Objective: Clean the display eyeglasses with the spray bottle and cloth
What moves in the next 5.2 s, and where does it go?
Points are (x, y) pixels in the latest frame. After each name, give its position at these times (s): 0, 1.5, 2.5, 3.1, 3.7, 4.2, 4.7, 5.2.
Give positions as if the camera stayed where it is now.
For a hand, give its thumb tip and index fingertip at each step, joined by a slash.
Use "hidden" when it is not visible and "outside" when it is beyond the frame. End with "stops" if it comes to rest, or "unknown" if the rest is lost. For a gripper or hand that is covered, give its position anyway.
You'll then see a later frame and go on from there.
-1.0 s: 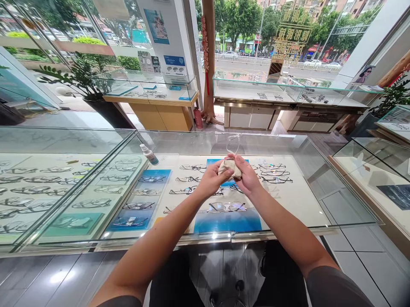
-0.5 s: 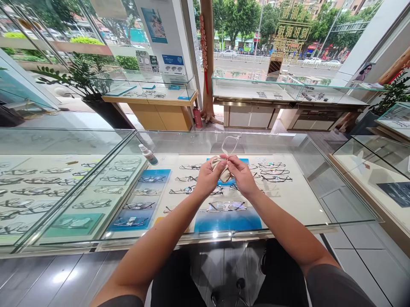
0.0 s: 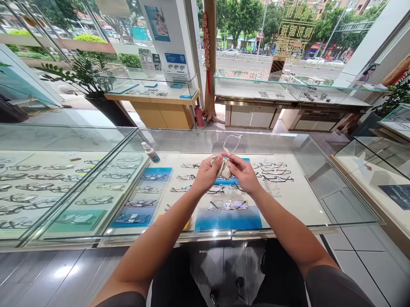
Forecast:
clear-framed eyeglasses: (227, 150) (219, 145) (218, 145) (221, 148) (231, 153) (240, 147) stops
beige cleaning cloth: (224, 168) (216, 161) (218, 162) (219, 165) (225, 171) (202, 153) (174, 146) (228, 159)
left hand: (223, 157)/(226, 163) (221, 154)/(218, 158) (218, 153)/(217, 160) (220, 154)/(220, 162) (225, 158)/(225, 167) (192, 138)/(195, 144) (180, 147)/(172, 142) (220, 153)/(213, 153)
right hand: (227, 163)/(220, 156) (235, 159)/(237, 155) (229, 162)/(237, 163) (231, 159)/(237, 161) (228, 161)/(227, 161) (243, 150)/(238, 151) (244, 150)/(239, 154) (234, 155)/(236, 159)

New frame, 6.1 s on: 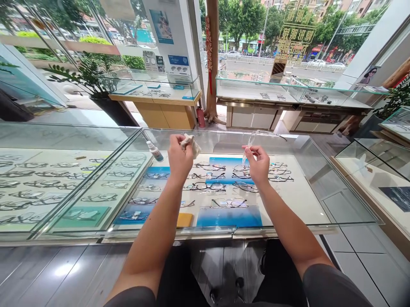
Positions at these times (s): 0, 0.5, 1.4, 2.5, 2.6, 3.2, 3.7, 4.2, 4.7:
clear-framed eyeglasses: (249, 146) (233, 145) (227, 156) (219, 151) (219, 152) (222, 154) (218, 154) (223, 143) (232, 99)
beige cleaning cloth: (190, 145) (185, 153) stops
left hand: (192, 144)/(187, 142) (215, 155)/(203, 136) (232, 167)/(224, 146) (223, 160)/(211, 143) (222, 160)/(211, 143) (221, 160)/(200, 144) (220, 157)/(201, 140) (219, 149)/(204, 138) (228, 109)/(206, 95)
right hand: (246, 148)/(246, 152) (240, 153)/(238, 157) (236, 160)/(236, 168) (253, 162)/(256, 154) (254, 162)/(256, 155) (250, 159)/(251, 151) (234, 156)/(230, 159) (237, 155)/(243, 141) (254, 107)/(258, 97)

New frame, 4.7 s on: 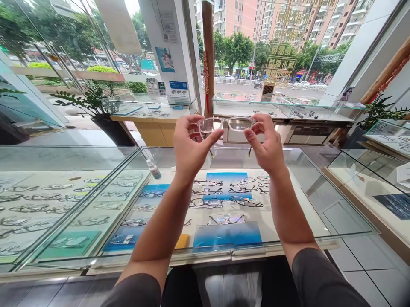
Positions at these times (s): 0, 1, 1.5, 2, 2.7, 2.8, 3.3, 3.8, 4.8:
clear-framed eyeglasses: (226, 124) (230, 131) (232, 131) (234, 131) (233, 132) (233, 132) (234, 134) (235, 133) (229, 127)
left hand: (223, 132)/(205, 120) (224, 139)/(213, 126) (225, 138)/(211, 127) (226, 140)/(214, 129) (228, 141)/(212, 131) (228, 141)/(212, 131) (231, 142)/(214, 134) (230, 142)/(214, 133) (224, 135)/(208, 119)
right hand: (244, 130)/(248, 121) (244, 139)/(249, 128) (245, 140)/(250, 129) (247, 140)/(251, 128) (249, 140)/(250, 127) (249, 140)/(250, 127) (249, 140)/(249, 129) (249, 141)/(251, 129) (245, 137)/(248, 122)

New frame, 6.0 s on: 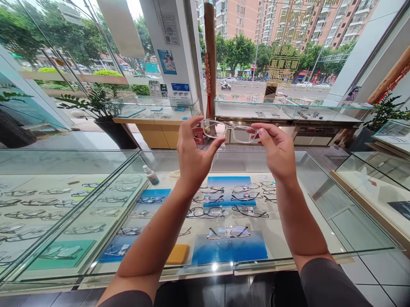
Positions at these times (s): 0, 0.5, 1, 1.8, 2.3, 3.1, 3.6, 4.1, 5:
clear-framed eyeglasses: (229, 130) (232, 137) (235, 148) (288, 206) (309, 233) (298, 224) (297, 226) (291, 226) (278, 225)
dark-framed eyeglasses: hidden hidden hidden hidden hidden (284, 194) (284, 194) (282, 191) (258, 184)
left hand: (226, 138)/(204, 118) (231, 144)/(216, 121) (239, 154)/(228, 129) (262, 201)/(261, 173) (189, 225)/(187, 223) (174, 222)/(175, 223) (175, 222)/(176, 224) (182, 216)/(175, 209) (181, 222)/(161, 212)
right hand: (259, 129)/(249, 125) (250, 138)/(247, 135) (245, 148)/(243, 150) (290, 208)/(287, 205) (306, 221)/(309, 222) (297, 209)/(298, 214) (298, 211)/(296, 216) (287, 198)/(287, 199) (260, 186)/(260, 184)

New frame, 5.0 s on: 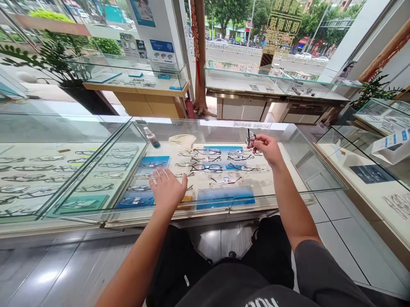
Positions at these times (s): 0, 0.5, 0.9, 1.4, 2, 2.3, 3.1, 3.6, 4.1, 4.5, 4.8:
dark-framed eyeglasses: (250, 140) (232, 150) (216, 137) (214, 142) (213, 142) (213, 143) (220, 141) (216, 142) (220, 140) (231, 132) (235, 132)
small spray bottle: (152, 138) (152, 138) (152, 138) (152, 138) (152, 138) (152, 138) (152, 138) (152, 138) (152, 138) (152, 138) (139, 134)
left hand: (184, 176)/(165, 170) (189, 172)/(184, 161) (212, 136)/(215, 137) (212, 143)/(212, 143) (213, 144)/(210, 142) (213, 143)/(212, 144) (193, 132)/(187, 125) (213, 143)/(212, 144) (209, 139)/(208, 143) (207, 139)/(205, 146) (159, 128)/(143, 125)
right hand: (251, 142)/(251, 142) (236, 151)/(232, 152) (219, 140)/(215, 141) (217, 145)/(214, 146) (215, 142)/(216, 143) (214, 144)/(216, 146) (220, 141)/(223, 143) (217, 144)/(221, 146) (222, 138)/(224, 141) (232, 132)/(231, 133) (232, 132)/(233, 132)

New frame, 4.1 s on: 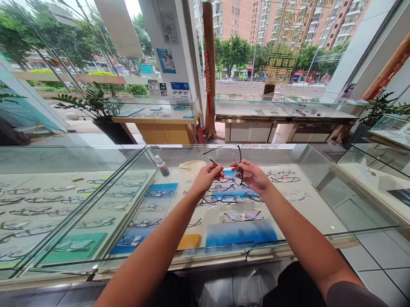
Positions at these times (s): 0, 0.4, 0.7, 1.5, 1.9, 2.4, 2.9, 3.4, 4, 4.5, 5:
dark-framed eyeglasses: (236, 165) (249, 157) (253, 157) (244, 166) (237, 169) (232, 173) (236, 169) (241, 165) (247, 161) stops
small spray bottle: (161, 166) (161, 166) (151, 163) (200, 167) (214, 172) (217, 174) (218, 173) (225, 176) (164, 160) (154, 167) (157, 168)
left hand: (224, 165)/(222, 170) (222, 165)/(219, 172) (172, 155)/(157, 154) (192, 151)/(204, 167) (212, 159)/(218, 175) (221, 163)/(220, 177) (221, 164)/(220, 177) (231, 172)/(224, 185) (172, 165)/(167, 161) (166, 171)/(158, 167) (188, 161)/(184, 154)
right hand: (239, 165)/(241, 167) (250, 157)/(248, 158) (250, 158)/(250, 157) (240, 165)/(244, 167) (233, 171)/(235, 173) (231, 174)/(233, 176) (233, 170)/(236, 173) (238, 164)/(239, 167) (244, 159)/(246, 162) stops

